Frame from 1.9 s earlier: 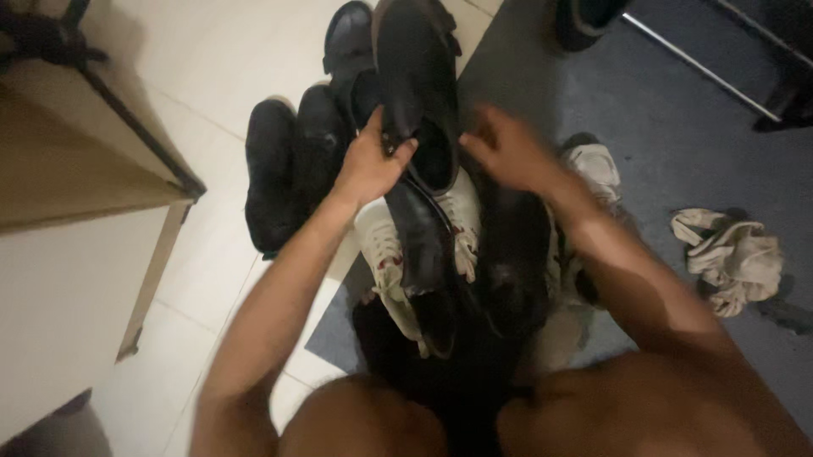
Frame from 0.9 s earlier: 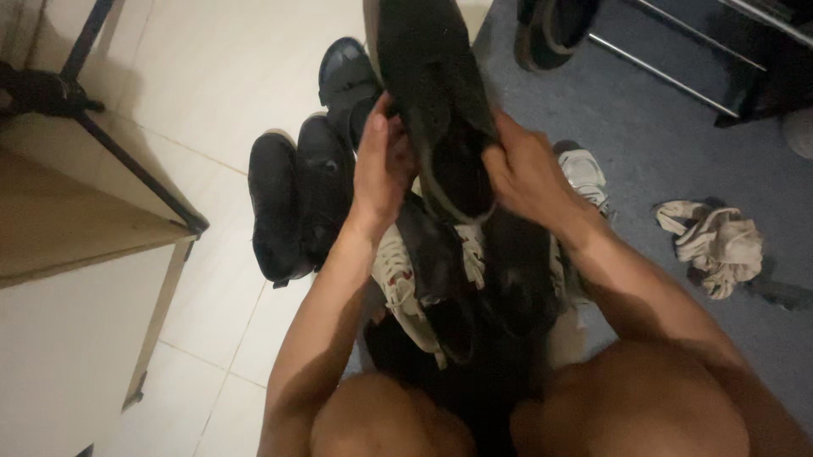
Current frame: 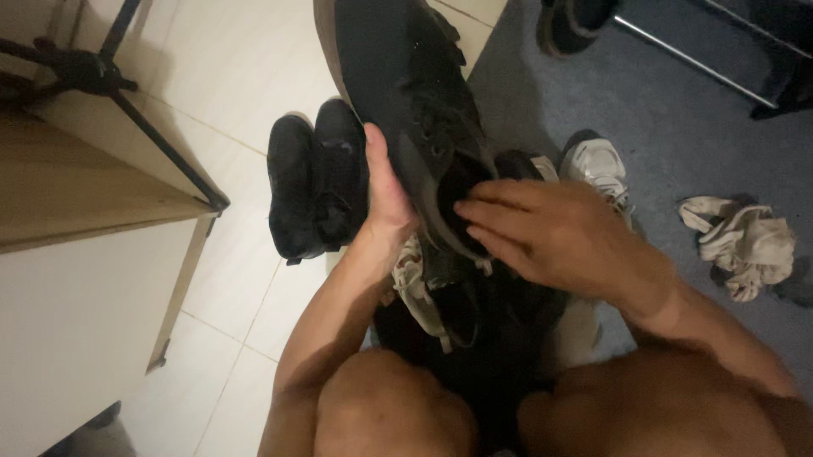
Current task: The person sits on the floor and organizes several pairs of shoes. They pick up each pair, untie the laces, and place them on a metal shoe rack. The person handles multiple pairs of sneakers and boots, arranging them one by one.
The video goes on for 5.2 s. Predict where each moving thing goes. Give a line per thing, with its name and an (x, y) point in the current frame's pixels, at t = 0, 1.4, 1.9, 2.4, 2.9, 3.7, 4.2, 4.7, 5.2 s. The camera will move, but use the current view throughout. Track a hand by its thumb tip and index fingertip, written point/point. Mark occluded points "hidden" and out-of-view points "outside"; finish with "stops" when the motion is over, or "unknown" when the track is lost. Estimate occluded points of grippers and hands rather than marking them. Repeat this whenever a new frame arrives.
black sneaker with brown sole: (404, 114) (446, 129) (439, 124) (452, 135) (433, 130) (450, 131) (430, 129) (449, 128) (504, 140)
left hand: (358, 129)/(444, 110) (420, 151)/(470, 141) (390, 132)/(464, 124) (417, 142)/(481, 137) (390, 137)/(463, 130) (418, 147)/(478, 140) (383, 136)/(468, 132) (401, 139)/(464, 129) (463, 127)/(487, 152)
right hand: (474, 237)/(461, 212) (480, 220)/(488, 202) (494, 233)/(478, 203) (479, 230)/(482, 209) (492, 235)/(478, 194) (479, 224)/(486, 210) (516, 197)/(518, 175) (505, 206)/(508, 183) (563, 197)/(565, 202)

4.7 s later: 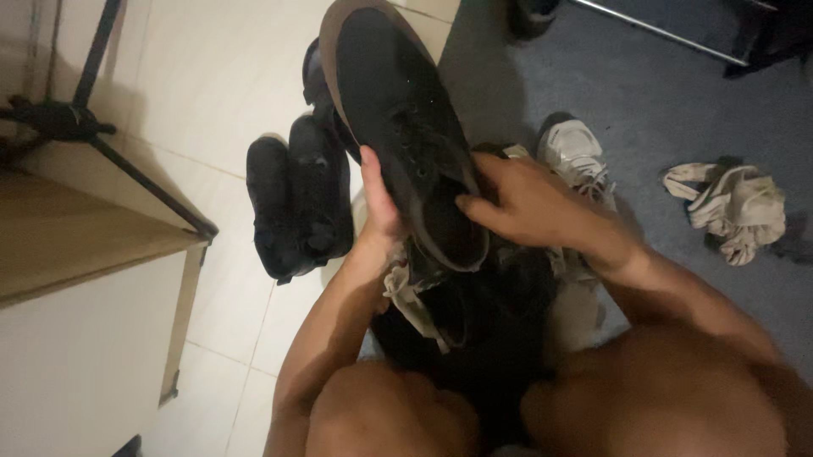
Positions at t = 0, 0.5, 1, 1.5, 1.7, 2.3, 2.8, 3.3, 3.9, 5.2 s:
black sneaker with brown sole: (404, 131) (464, 134) (521, 133) (580, 94) (599, 71) outside outside outside outside outside
left hand: (357, 149)/(424, 129) (417, 128)/(452, 148) (540, 174)/(485, 183) (605, 163)/(540, 135) (612, 145)/(560, 133) (574, 53)/(549, 63) (535, 34)/(522, 43) (529, 23)/(518, 32) (488, 19)/(479, 10) outside
right hand: (463, 203)/(468, 179) (526, 186)/(532, 189) (568, 179)/(568, 186) (613, 152)/(606, 170) (627, 129)/(619, 144) (622, 46)/(615, 55) (600, 7)/(595, 17) outside outside outside

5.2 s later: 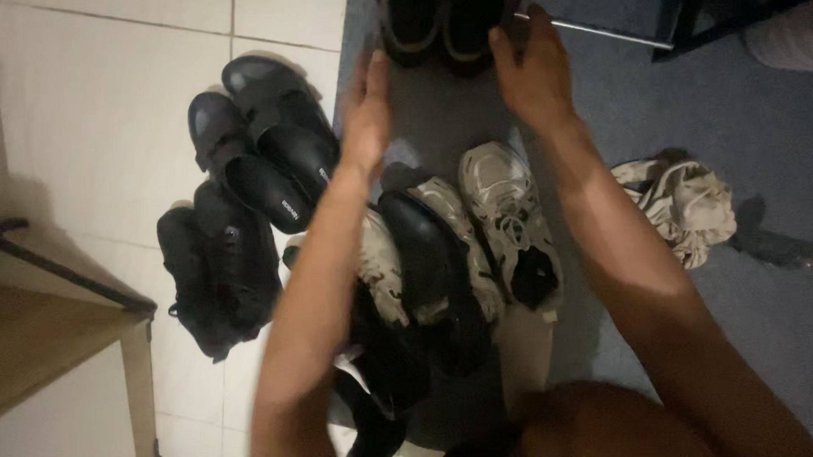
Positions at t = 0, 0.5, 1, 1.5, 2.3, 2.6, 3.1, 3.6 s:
black sneaker with brown sole: (474, 15) (444, 10) stops
black two-strap sandal: (285, 124) (285, 124) (285, 124) (285, 124) (285, 124) (279, 118) (240, 119) (160, 151)
left hand: (374, 59)/(363, 44) (280, 176)/(251, 137) (161, 256)/(164, 227) (212, 247)/(196, 230) (211, 256)/(195, 241) (213, 243)/(196, 228) (192, 230)/(173, 200) (175, 244)/(143, 196)
right hand: (497, 31)/(529, 2) (470, 88)/(493, 34) (344, 216)/(363, 173) (229, 248)/(255, 220) (280, 143)/(306, 132) (290, 134)/(309, 121) (245, 133)/(267, 121) (181, 170)/(205, 146)

